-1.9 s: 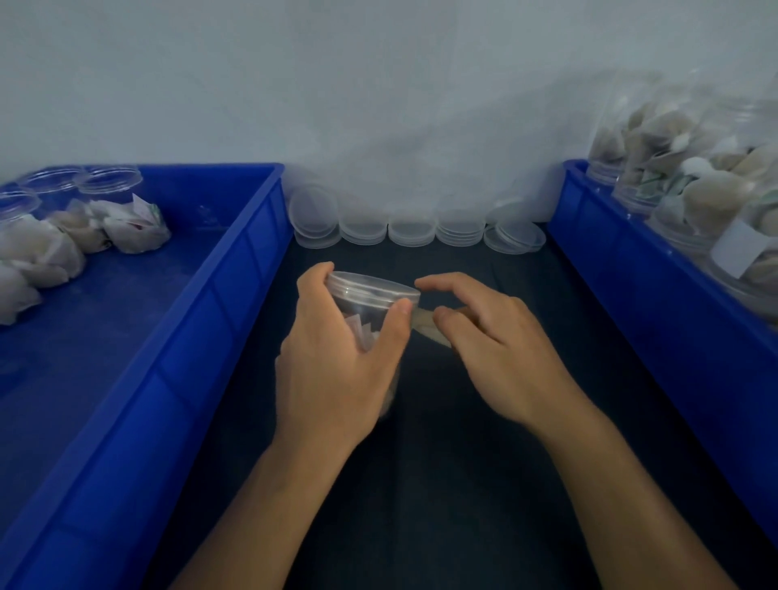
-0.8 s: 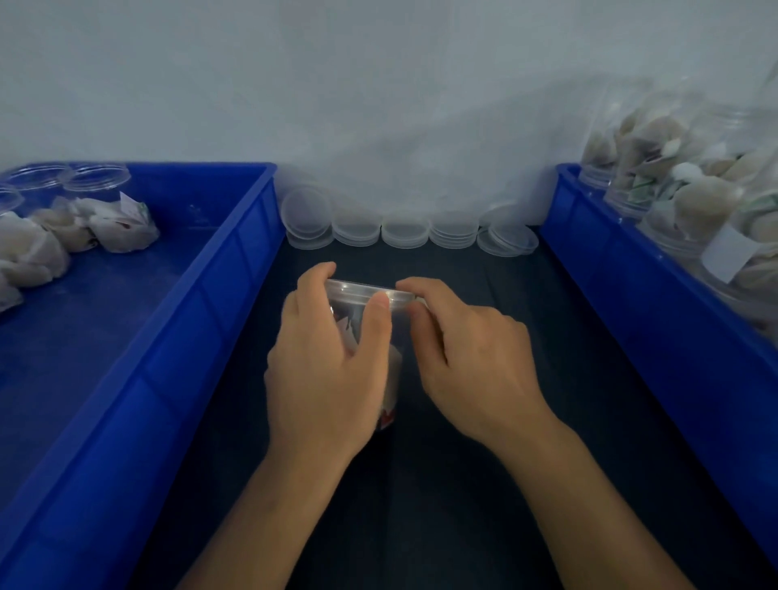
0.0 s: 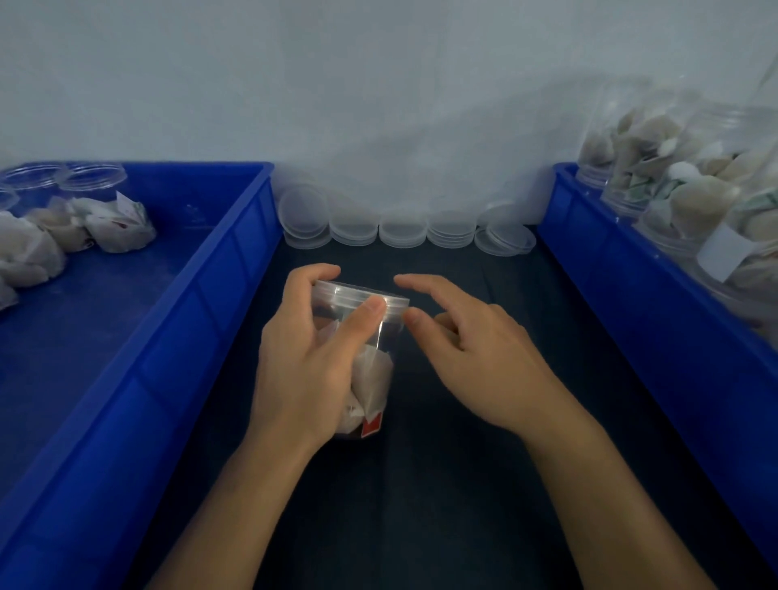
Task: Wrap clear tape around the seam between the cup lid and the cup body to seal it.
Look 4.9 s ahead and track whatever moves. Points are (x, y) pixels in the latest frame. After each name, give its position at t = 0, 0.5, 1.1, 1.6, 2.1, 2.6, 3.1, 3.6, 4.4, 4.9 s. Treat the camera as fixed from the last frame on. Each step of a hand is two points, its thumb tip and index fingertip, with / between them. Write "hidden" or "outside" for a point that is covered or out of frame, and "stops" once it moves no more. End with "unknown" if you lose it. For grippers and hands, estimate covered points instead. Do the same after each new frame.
clear lidded plastic cup of tea bags: (356, 358) (359, 359) (348, 355) (356, 359) (351, 340) (356, 355) (355, 354) (342, 338) (361, 351) (350, 350)
roll of clear tape: (442, 324) (435, 327) (441, 324) (440, 328) (413, 327) (437, 325) (436, 332) (426, 330) (442, 330) (424, 322)
left hand: (374, 303)/(347, 269) (349, 297)/(322, 252) (367, 299)/(331, 254) (365, 308)/(338, 254) (384, 299)/(333, 264) (362, 296)/(337, 265) (326, 277)/(356, 276) (372, 297)/(316, 252) (369, 299)/(338, 260) (354, 291)/(317, 246)
right hand: (412, 311)/(396, 280) (408, 312)/(390, 290) (411, 311)/(395, 279) (403, 319)/(393, 296) (415, 317)/(388, 292) (412, 312)/(398, 284) (405, 311)/(396, 290) (403, 316)/(386, 286) (406, 312)/(399, 289) (407, 317)/(392, 271)

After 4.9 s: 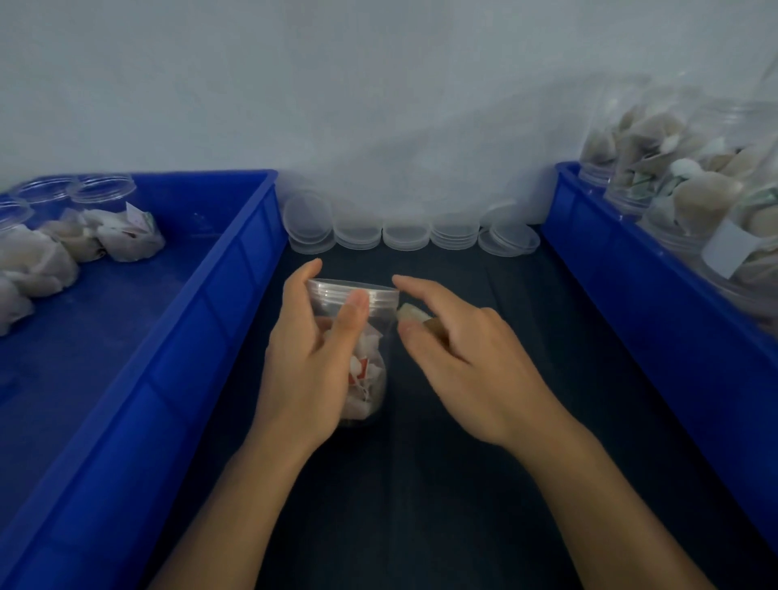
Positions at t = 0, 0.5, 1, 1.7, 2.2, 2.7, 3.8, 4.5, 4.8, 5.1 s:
roll of clear tape: (428, 324) (444, 330) (440, 333) (443, 332) (436, 333) (431, 345) (442, 337) (438, 339) (441, 338) (432, 336)
left hand: (357, 295)/(321, 251) (340, 298)/(345, 269) (366, 301)/(329, 263) (390, 305)/(336, 254) (358, 299)/(347, 273) (385, 314)/(337, 265) (400, 316)/(343, 304) (398, 321)/(344, 304) stops
right hand: (410, 319)/(395, 274) (410, 313)/(399, 285) (405, 315)/(397, 297) (416, 318)/(402, 286) (405, 315)/(398, 300) (408, 316)/(430, 330) (402, 315)/(444, 360) (403, 319)/(440, 362) stops

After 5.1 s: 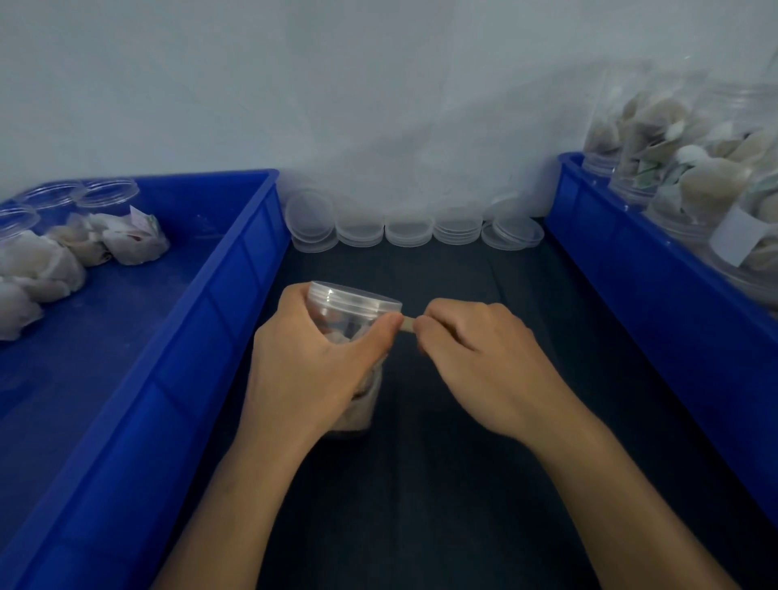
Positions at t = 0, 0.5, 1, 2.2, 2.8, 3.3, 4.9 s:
clear lidded plastic cup of tea bags: (348, 350) (350, 352) (350, 373) (387, 358) (397, 366) (401, 368) (418, 353)
roll of clear tape: (435, 331) (442, 334) (446, 330) (444, 345) stops
left hand: (397, 317)/(345, 296) (407, 318)/(347, 298) (381, 315)/(364, 330) (380, 297)/(384, 305) (381, 298)/(396, 317) (390, 299)/(404, 310) (395, 279)/(414, 293)
right hand: (420, 315)/(442, 358) (413, 317)/(439, 354) (420, 316)/(445, 353) (447, 285)/(428, 273) (422, 296)/(397, 265) (416, 303)/(395, 270) (449, 265)/(422, 266)

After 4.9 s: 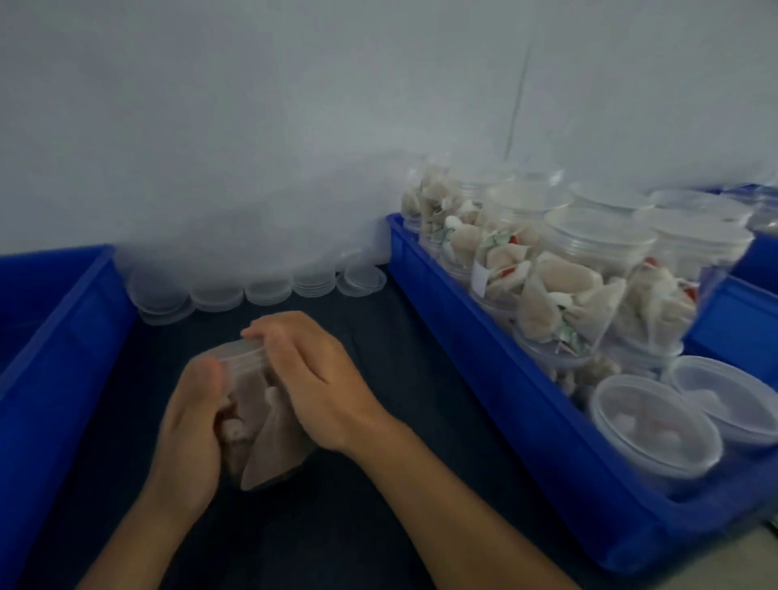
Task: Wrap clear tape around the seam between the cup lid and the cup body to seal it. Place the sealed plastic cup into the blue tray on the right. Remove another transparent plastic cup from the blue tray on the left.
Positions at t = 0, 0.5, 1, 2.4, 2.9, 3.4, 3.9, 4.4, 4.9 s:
clear lidded plastic cup of tea bags: (258, 411) (371, 341) outside (705, 347) hidden hidden hidden hidden hidden
clear plastic cup of tea bags with red tag: outside outside outside outside outside outside outside outside (174, 309)
right hand: (272, 332)/(256, 333) (338, 260)/(389, 222) outside (307, 395)/(300, 331) (193, 469)/(192, 436) outside outside outside (82, 364)/(130, 259)

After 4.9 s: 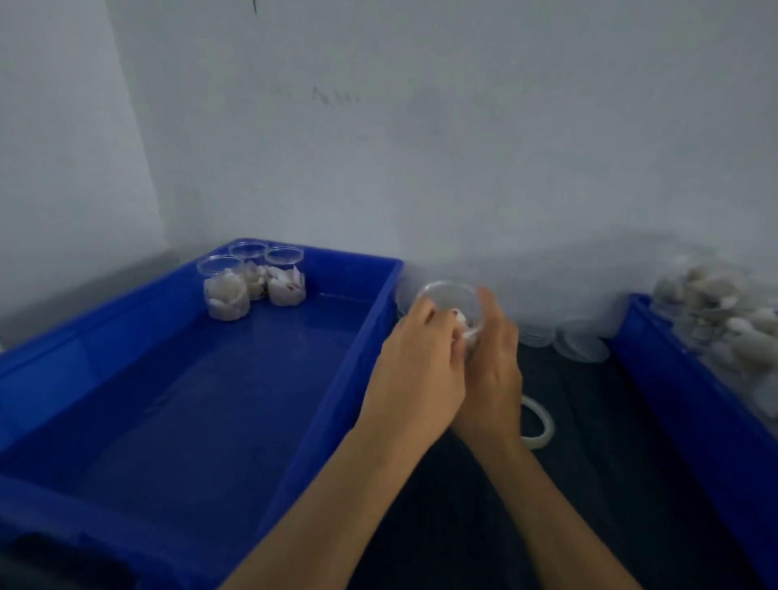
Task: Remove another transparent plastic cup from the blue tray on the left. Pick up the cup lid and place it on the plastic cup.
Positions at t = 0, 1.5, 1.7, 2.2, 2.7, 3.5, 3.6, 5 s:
clear plastic cup of tea bags with red tag: (450, 321) (466, 374) (466, 374) (467, 373) (467, 374) (467, 382) (468, 381) (468, 388)
round translucent plastic lid: hidden (494, 314) (500, 324) (493, 316) (525, 297) (468, 350) stops
left hand: (461, 330)/(461, 330) (489, 402)/(447, 347) (491, 403)/(448, 348) (491, 402)/(448, 347) (494, 405)/(440, 341) (489, 378)/(439, 330) (487, 379)/(444, 331) (465, 366)/(443, 335)
right hand: (433, 342)/(485, 286) (498, 331)/(499, 331) (501, 339)/(502, 337) (490, 334)/(496, 334) (533, 296)/(539, 296) (507, 348)/(504, 348) (508, 346)/(504, 344) (478, 370)/(482, 346)

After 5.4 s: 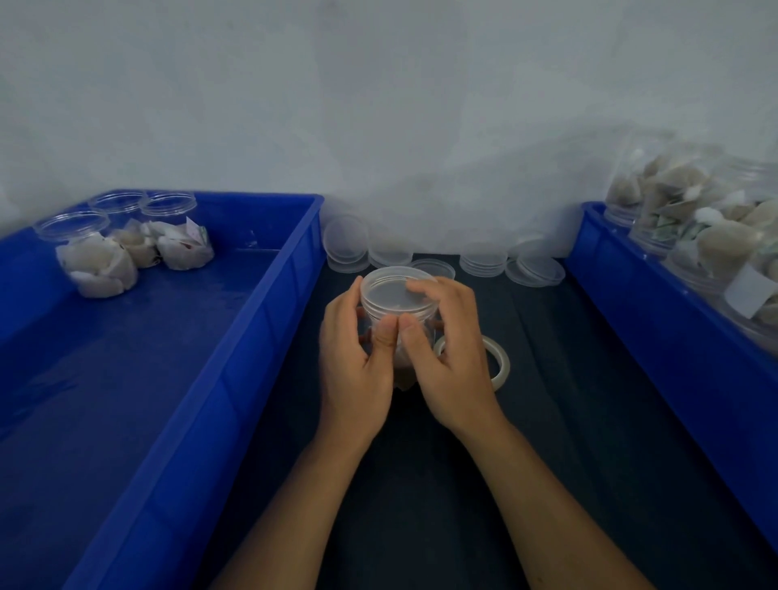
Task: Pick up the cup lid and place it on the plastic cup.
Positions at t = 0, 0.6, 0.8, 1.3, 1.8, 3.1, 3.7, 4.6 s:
clear plastic cup of tea bags with red tag: (400, 336) (400, 336) (400, 336) (400, 337) (399, 337) (399, 337) (405, 339) (386, 353)
round translucent plastic lid: (400, 290) (399, 295) (400, 293) (399, 293) (400, 294) (398, 296) (406, 297) (383, 301)
left hand: (390, 309)/(369, 277) (387, 316)/(372, 283) (387, 319)/(355, 279) (381, 310)/(363, 290) (366, 308)/(365, 288) (373, 312)/(364, 281) (381, 312)/(372, 295) (339, 308)/(361, 293)
right hand: (408, 316)/(410, 287) (407, 322)/(408, 290) (417, 316)/(429, 271) (417, 315)/(429, 276) (397, 323)/(429, 283) (389, 325)/(423, 284) (406, 322)/(425, 276) (373, 327)/(401, 291)

